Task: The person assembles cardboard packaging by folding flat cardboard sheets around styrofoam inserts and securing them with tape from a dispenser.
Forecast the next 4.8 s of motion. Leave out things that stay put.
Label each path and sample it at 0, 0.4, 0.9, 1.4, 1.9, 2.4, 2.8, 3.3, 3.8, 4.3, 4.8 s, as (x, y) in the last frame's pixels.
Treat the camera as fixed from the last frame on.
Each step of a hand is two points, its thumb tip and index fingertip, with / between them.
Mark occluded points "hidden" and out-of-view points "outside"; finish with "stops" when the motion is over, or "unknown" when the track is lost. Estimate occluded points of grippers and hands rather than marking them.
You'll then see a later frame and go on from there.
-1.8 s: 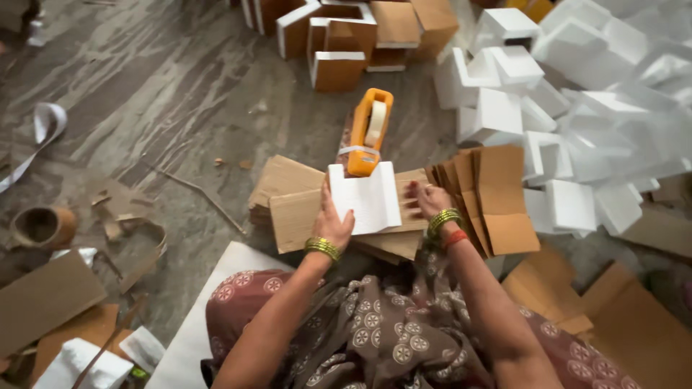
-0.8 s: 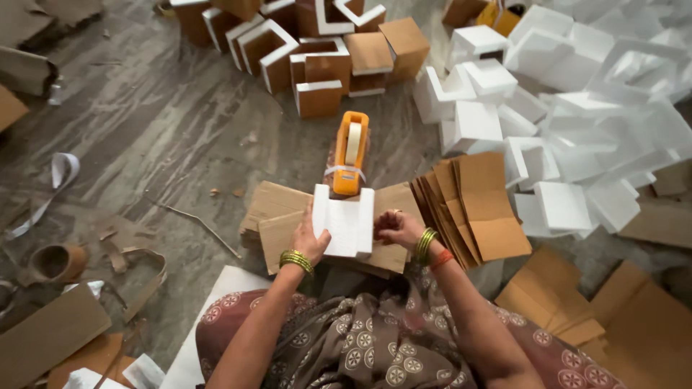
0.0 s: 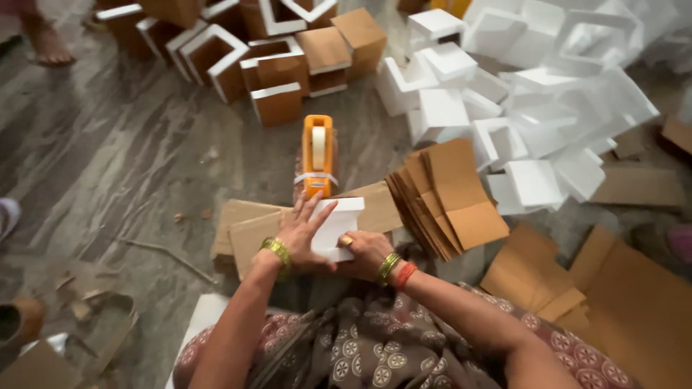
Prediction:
white U-shaped styrofoam insert: (337, 228) (343, 226) (337, 224) (354, 202) (312, 237) (326, 233) (335, 231) (334, 235) (332, 227) (330, 234) (315, 237)
brown creased cardboard sheet: (465, 194) (461, 191) (463, 179) (324, 227) (343, 220) (344, 213) (333, 229) (333, 234) (326, 229) (327, 234) (312, 237)
long tan cardboard strip: (344, 265) (347, 260) (341, 258) (339, 266) (336, 274) (334, 282) (334, 291) (332, 295) (329, 288) (327, 294) (318, 295)
left hand: (331, 264)/(333, 201) (332, 264)/(338, 200) (330, 262)/(333, 195) (314, 266)/(316, 232) (324, 254)/(321, 208) (326, 256)/(300, 189) (300, 220)/(317, 194) (315, 209)/(316, 193) (315, 207)/(313, 191) (322, 219)/(316, 202) (311, 227)/(305, 203)
right hand: (334, 265)/(343, 248) (436, 184)/(465, 149) (443, 191)/(475, 147) (344, 222)/(365, 185) (350, 218)/(355, 208) (354, 228)/(353, 225) (347, 232)/(347, 227) (356, 228)/(361, 230) (366, 221)/(370, 214) (332, 265)/(318, 251) (311, 275)/(301, 257)

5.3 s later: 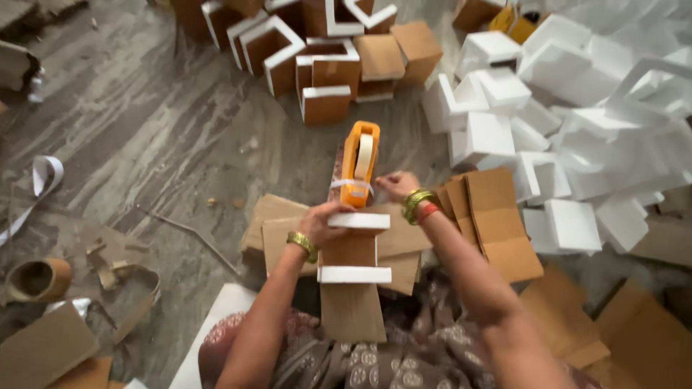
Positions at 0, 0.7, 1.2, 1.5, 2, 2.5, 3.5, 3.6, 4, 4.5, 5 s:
white U-shaped styrofoam insert: (355, 249) (353, 249) (352, 251) (355, 252) (355, 256) (349, 263) (356, 258) (355, 259) (367, 264) (368, 259) (373, 257)
brown creased cardboard sheet: (350, 249) (347, 251) (345, 252) (349, 252) (349, 256) (344, 263) (351, 258) (350, 259) (364, 262) (363, 256) (365, 256)
long tan cardboard strip: (351, 308) (349, 311) (348, 312) (350, 311) (352, 314) (348, 319) (352, 315) (351, 317) (352, 322) (353, 316) (356, 315)
left hand: (348, 228)/(353, 210) (346, 229)/(353, 211) (346, 231)/(352, 214) (344, 234)/(352, 215) (339, 236)/(352, 217) (336, 242)/(349, 223) (340, 240)/(355, 223) (339, 238)/(346, 217) (360, 240)/(359, 223) (355, 234)/(360, 216) (348, 243)/(367, 222)
right hand: (378, 177)/(380, 177) (384, 225)/(381, 231) (373, 255)/(373, 258) (368, 255)/(370, 255) (371, 240)/(377, 233) (365, 199)/(363, 207) (358, 211)/(363, 221) (357, 215)/(364, 223) (373, 181)/(379, 186) (370, 225)/(368, 233) (369, 250)/(368, 245)

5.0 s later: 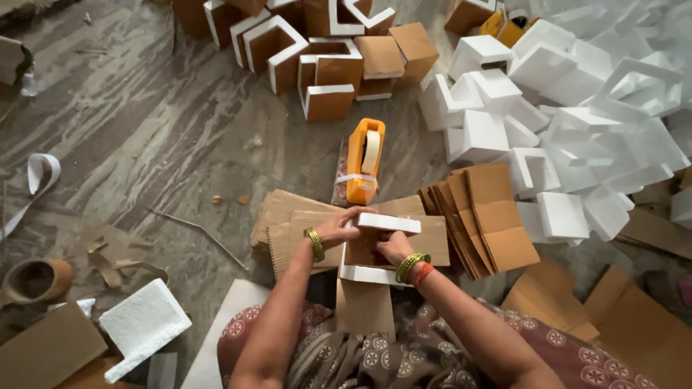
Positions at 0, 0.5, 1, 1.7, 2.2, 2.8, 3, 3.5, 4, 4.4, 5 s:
white U-shaped styrofoam insert: (378, 249) (378, 258) (377, 258) (375, 258) (381, 260) (379, 239) (390, 257) (368, 250) (367, 254) (368, 246) (369, 247)
brown creased cardboard sheet: (370, 249) (373, 258) (371, 258) (371, 258) (376, 260) (380, 241) (385, 260) (366, 250) (365, 253) (364, 246) (363, 246)
long tan cardboard strip: (364, 306) (363, 315) (363, 313) (362, 315) (369, 319) (433, 243) (369, 288) (369, 213) hidden hidden hidden
left hand: (355, 235)/(373, 214) (357, 238)/(359, 221) (354, 239)/(361, 221) (354, 239)/(361, 211) (348, 245)/(351, 225) (381, 264)/(342, 230) (364, 257)/(362, 220) (354, 226)/(373, 211) (354, 232)/(372, 217) (371, 225)/(370, 209) (365, 225)/(372, 209)
right hand: (372, 243)/(371, 239) (385, 197)/(388, 200) (360, 194)/(362, 204) (360, 227)/(369, 217) (380, 258)/(372, 229) (386, 249)/(398, 242) (406, 260)/(411, 265) (381, 233)/(377, 210) (369, 180)/(373, 188) (385, 178)/(383, 183) (391, 244)/(390, 247)

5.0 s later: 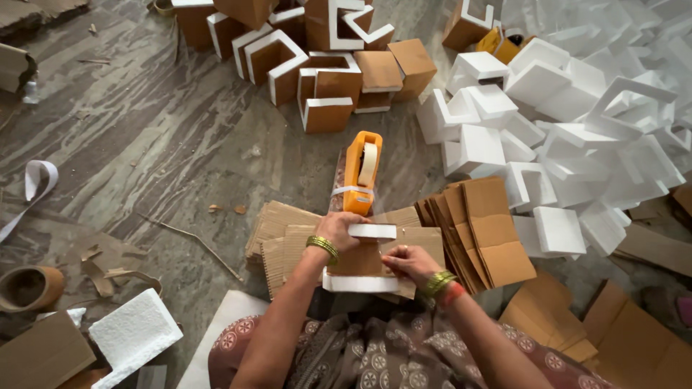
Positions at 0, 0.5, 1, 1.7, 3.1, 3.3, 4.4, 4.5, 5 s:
white U-shaped styrofoam insert: (363, 259) (363, 259) (353, 269) (356, 266) (377, 268) (379, 266) (379, 272) stops
brown creased cardboard sheet: (358, 258) (359, 259) (349, 269) (351, 266) (375, 267) (367, 265) (376, 273) stops
left hand: (361, 237)/(368, 221) (352, 238)/(368, 221) (340, 247)/(358, 230) (345, 245)/(360, 225) (361, 243)/(368, 225) (362, 246)/(369, 228) (355, 251)/(359, 238) (352, 250)/(360, 237) (345, 250)/(356, 236)
right hand: (386, 256)/(385, 259) (375, 243)/(386, 237) (374, 206)/(368, 216) (362, 215)/(362, 219) (374, 222)/(373, 231) (373, 263)/(372, 266) (358, 209)/(362, 218) (357, 211)/(360, 218) (352, 230)/(360, 231)

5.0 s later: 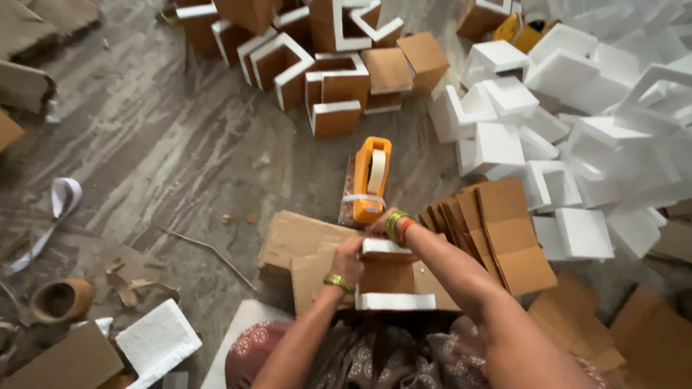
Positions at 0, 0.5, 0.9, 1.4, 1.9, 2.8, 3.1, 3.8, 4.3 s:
white U-shaped styrofoam insert: (389, 276) (390, 282) (397, 273) (395, 259) (400, 259) (398, 250) (397, 246) (383, 259) (386, 258)
brown creased cardboard sheet: (386, 276) (387, 282) (397, 272) (397, 270) (400, 268) (396, 254) (395, 251) (385, 273) (387, 270)
long tan cardboard strip: hidden (393, 269) (397, 310) hidden hidden (427, 254) (427, 250) (415, 262) (415, 259)
left hand: (357, 254)/(368, 240) (358, 261)/(372, 247) (370, 259)/(362, 235) (373, 244)/(387, 229) (379, 248)/(378, 235) (381, 247)/(380, 228) (393, 247)/(377, 231) (367, 249)/(368, 234) (366, 245)/(367, 232)
right hand: (365, 231)/(374, 231) (370, 243)/(374, 227) (409, 261)/(407, 238) (404, 212)/(400, 209) (371, 191)/(373, 196) (388, 255)/(388, 251) (384, 246)/(384, 243) (372, 204)/(372, 217) (367, 212)/(373, 216)

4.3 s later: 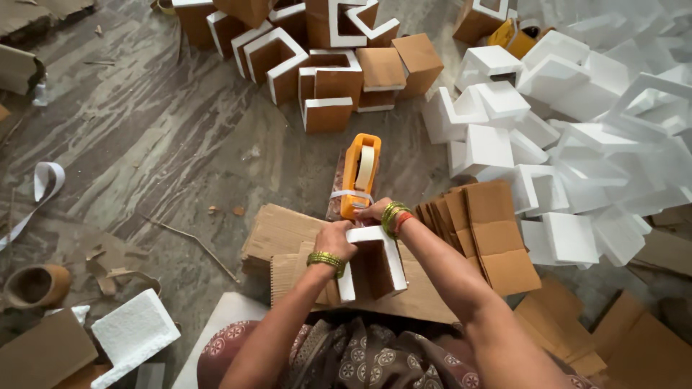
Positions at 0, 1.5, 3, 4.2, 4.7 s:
white U-shaped styrofoam insert: (563, 240) (563, 240) (558, 219) (384, 245) (363, 246)
long tan cardboard strip: (330, 289) (375, 291) (353, 255) (324, 250) (324, 264)
left hand: (351, 242)/(352, 230) (311, 273)/(291, 253) (305, 260)/(286, 225) (294, 248)/(289, 240) (326, 252)/(315, 236)
right hand: (355, 211)/(362, 216) (544, 99)/(577, 72) (588, 230)/(600, 215) (413, 255)/(425, 239) (384, 257)/(393, 242)

